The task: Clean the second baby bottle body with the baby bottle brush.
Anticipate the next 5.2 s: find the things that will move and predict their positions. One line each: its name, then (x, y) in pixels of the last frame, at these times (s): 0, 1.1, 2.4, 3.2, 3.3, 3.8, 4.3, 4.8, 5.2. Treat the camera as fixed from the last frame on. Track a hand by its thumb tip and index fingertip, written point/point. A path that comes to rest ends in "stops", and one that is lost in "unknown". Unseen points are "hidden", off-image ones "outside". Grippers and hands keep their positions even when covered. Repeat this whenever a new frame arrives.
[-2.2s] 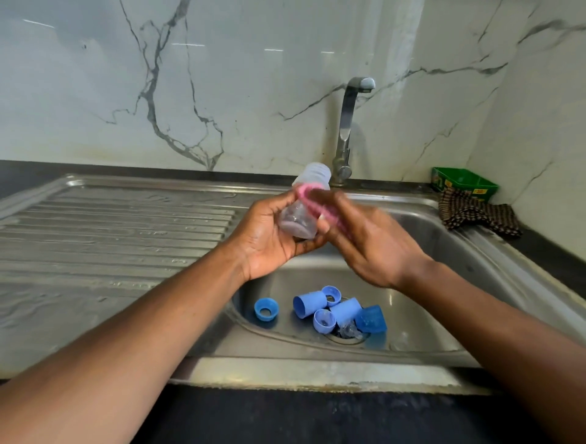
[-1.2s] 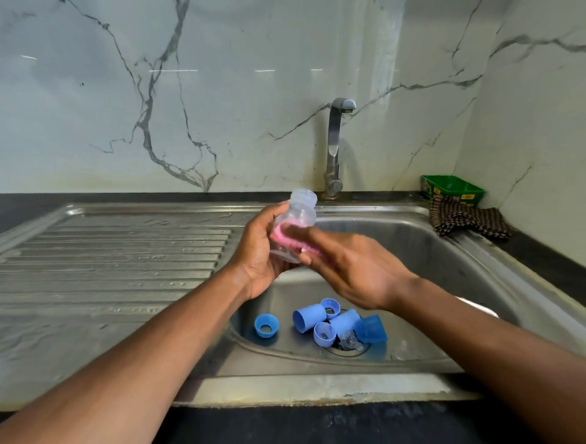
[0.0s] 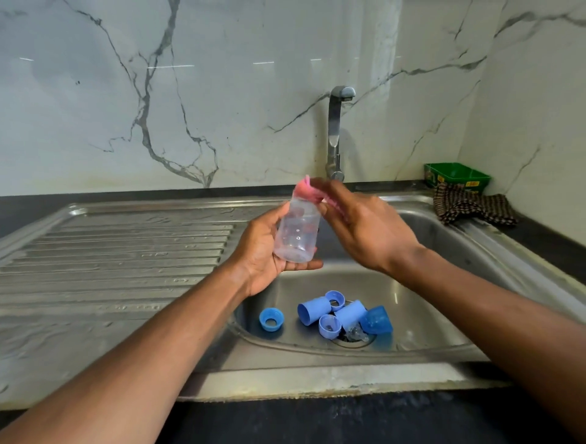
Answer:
small clear baby bottle: (299, 227) (300, 238) (287, 225) (278, 232) (280, 225) (281, 241) (288, 240) (284, 243) (289, 235)
pink sponge bottle brush with white handle: (327, 200) (313, 206) (319, 206) (299, 205) (278, 241) (299, 228) (292, 246) (309, 221) (297, 263)
left hand: (292, 206)/(313, 214) (280, 192)/(320, 218) (284, 199)/(305, 206) (272, 188)/(305, 208) (268, 188)/(310, 213) (286, 202)/(310, 225) (294, 211)/(311, 225) (288, 202)/(308, 224) (294, 210)/(308, 220)
right hand: (321, 203)/(310, 176) (308, 214)/(290, 197) (310, 203)/(297, 176) (294, 214)/(279, 182) (274, 258)/(252, 226) (292, 243)/(275, 213) (293, 255)/(274, 223) (302, 221)/(285, 192) (289, 267)/(267, 240)

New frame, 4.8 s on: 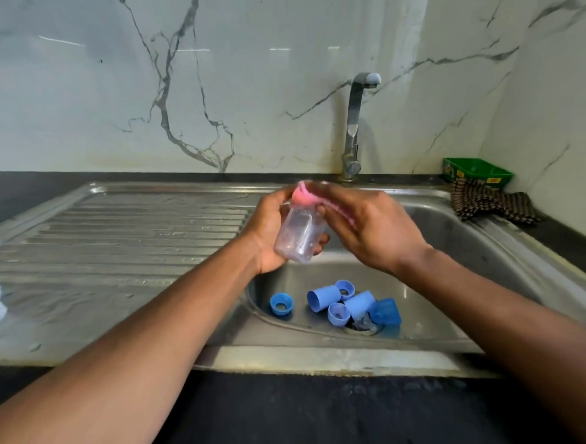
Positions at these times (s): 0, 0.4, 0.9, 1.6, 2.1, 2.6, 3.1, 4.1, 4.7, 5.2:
small clear baby bottle: (301, 228) (307, 220) (305, 230) (294, 221) (302, 224) (313, 224) (302, 176) (285, 207) (304, 204) (296, 205)
pink sponge bottle brush with white handle: (330, 206) (316, 247) (335, 206) (323, 230) (311, 238) (327, 218) (359, 176) (363, 177) (350, 180) (333, 195)
left hand: (308, 187)/(327, 211) (313, 195)/(327, 206) (314, 199)/(330, 212) (299, 181)/(313, 202) (309, 183)/(324, 209) (308, 193)/(328, 209) (283, 151)/(290, 160) (282, 174)/(290, 186) (313, 174)/(309, 176) (297, 165)/(315, 174)
right hand: (323, 206)/(307, 176) (308, 250)/(287, 223) (329, 205)/(316, 176) (315, 233)/(295, 204) (308, 233)/(288, 211) (321, 224)/(303, 197) (340, 166)/(335, 168) (346, 164)/(339, 149) (333, 168)/(334, 136) (317, 185)/(314, 152)

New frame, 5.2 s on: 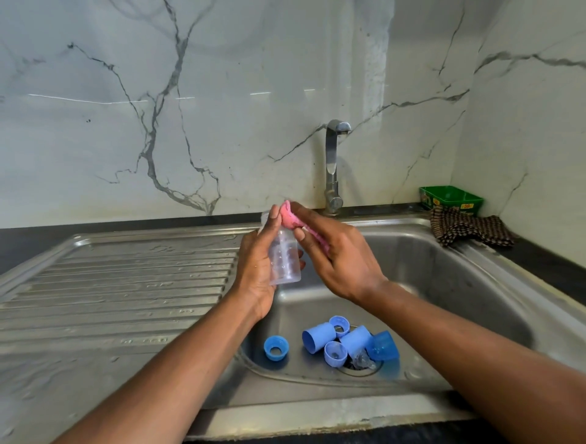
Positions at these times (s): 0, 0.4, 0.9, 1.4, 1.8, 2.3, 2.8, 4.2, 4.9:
small clear baby bottle: (282, 250) (286, 251) (280, 251) (287, 244) (287, 244) (276, 250) (283, 240) (303, 250) (290, 239)
pink sponge bottle brush with white handle: (317, 237) (311, 239) (312, 234) (332, 229) (329, 230) (324, 232) (338, 213) (336, 235) (354, 231)
left hand: (280, 213)/(298, 218) (273, 219)/(285, 226) (279, 211)/(295, 223) (285, 221)/(294, 228) (273, 224)/(287, 228) (295, 223)/(298, 227) (296, 230)/(282, 218) (320, 259)/(306, 217) (306, 253)/(292, 220)
right hand: (301, 229)/(295, 198) (298, 231)/(293, 201) (297, 228)/(293, 205) (316, 217)/(314, 203) (313, 223)/(309, 198) (307, 224)/(305, 196) (320, 206)/(315, 188) (316, 232)/(297, 218) (333, 228)/(325, 214)

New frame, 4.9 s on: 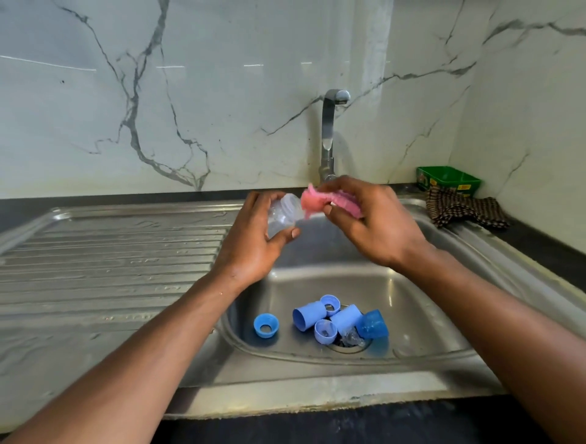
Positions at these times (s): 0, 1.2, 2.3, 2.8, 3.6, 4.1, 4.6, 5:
small clear baby bottle: (282, 215) (283, 234) (262, 220) (224, 206) (230, 200) (248, 211) (249, 199) (260, 195)
pink sponge bottle brush with white handle: (350, 207) (344, 241) (325, 240) (295, 236) (294, 238) (322, 229) (317, 223) (322, 232)
left hand: (298, 230)/(285, 195) (297, 251)/(292, 212) (280, 242)/(261, 207) (216, 177)/(224, 192) (226, 168)/(217, 187) (241, 192)/(229, 195) (219, 163)/(219, 194) (231, 189)/(235, 193)
right hand: (327, 204)/(320, 189) (330, 259)/(330, 232) (329, 252)/(346, 255) (312, 238)/(319, 257) (301, 239)/(308, 258) (322, 232)/(337, 235) (321, 222)/(339, 238) (324, 226)/(328, 253)

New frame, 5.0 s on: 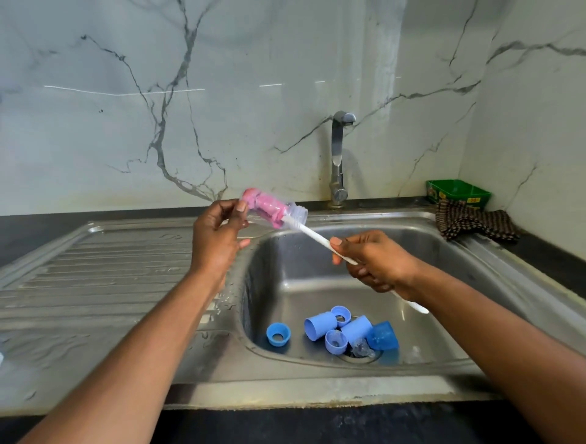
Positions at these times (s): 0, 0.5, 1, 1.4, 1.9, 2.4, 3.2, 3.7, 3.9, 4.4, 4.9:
small clear baby bottle: (273, 210) (272, 219) (271, 219) (274, 213) (281, 217) (276, 234) (278, 224) (275, 232) (287, 203) (279, 228) (267, 237)
pink sponge bottle brush with white handle: (330, 244) (330, 233) (322, 235) (330, 235) (325, 236) (330, 243) (325, 238) (338, 240) (331, 238) (324, 242) (327, 247)
left hand: (247, 205)/(250, 208) (260, 213)/(258, 215) (257, 203)/(250, 207) (229, 209)/(234, 210) (264, 215)/(255, 215) (253, 223)/(254, 226) (260, 216)/(250, 219) (257, 207)/(246, 232) (266, 208)/(265, 195) (265, 217)/(256, 199) (259, 208)/(244, 228)
right hand: (331, 239)/(335, 264) (330, 230)/(343, 238) (323, 237)/(336, 249) (328, 234)/(349, 246) (327, 233)/(344, 250) (319, 239)/(345, 250) (320, 233)/(343, 248) (319, 233)/(344, 240) (329, 234)/(344, 250) (322, 235)/(343, 252) (316, 242)/(336, 249)

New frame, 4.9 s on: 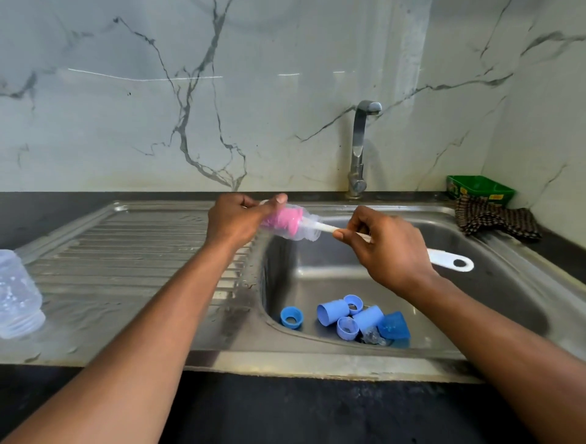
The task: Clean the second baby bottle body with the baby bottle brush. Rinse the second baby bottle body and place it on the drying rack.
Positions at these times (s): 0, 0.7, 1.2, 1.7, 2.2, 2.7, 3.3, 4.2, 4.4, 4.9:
small clear baby bottle: (288, 222) (292, 229) (285, 214) (289, 203) (287, 209) (275, 192) (286, 198) (382, 220) (378, 216) (364, 208)
pink sponge bottle brush with white handle: (347, 233) (346, 241) (333, 234) (333, 230) (335, 232) (342, 227) (379, 198) (407, 205) (405, 204) (390, 202)
left hand: (283, 192)/(266, 212) (286, 212)/(273, 219) (262, 165)/(265, 197) (277, 183)/(279, 187) (286, 184)/(279, 190) (273, 171)/(260, 172) (288, 172)/(266, 179) (371, 167)/(368, 175) (361, 167)/(361, 180) (362, 182)/(366, 192)
right hand: (337, 228)/(356, 235) (331, 235)/(349, 243) (329, 235)/(344, 244) (332, 233)/(344, 241) (332, 234)/(342, 239) (338, 232)/(349, 234) (393, 211)/(389, 226) (369, 219)/(398, 223) (366, 214)/(396, 220) (362, 195)/(365, 211)

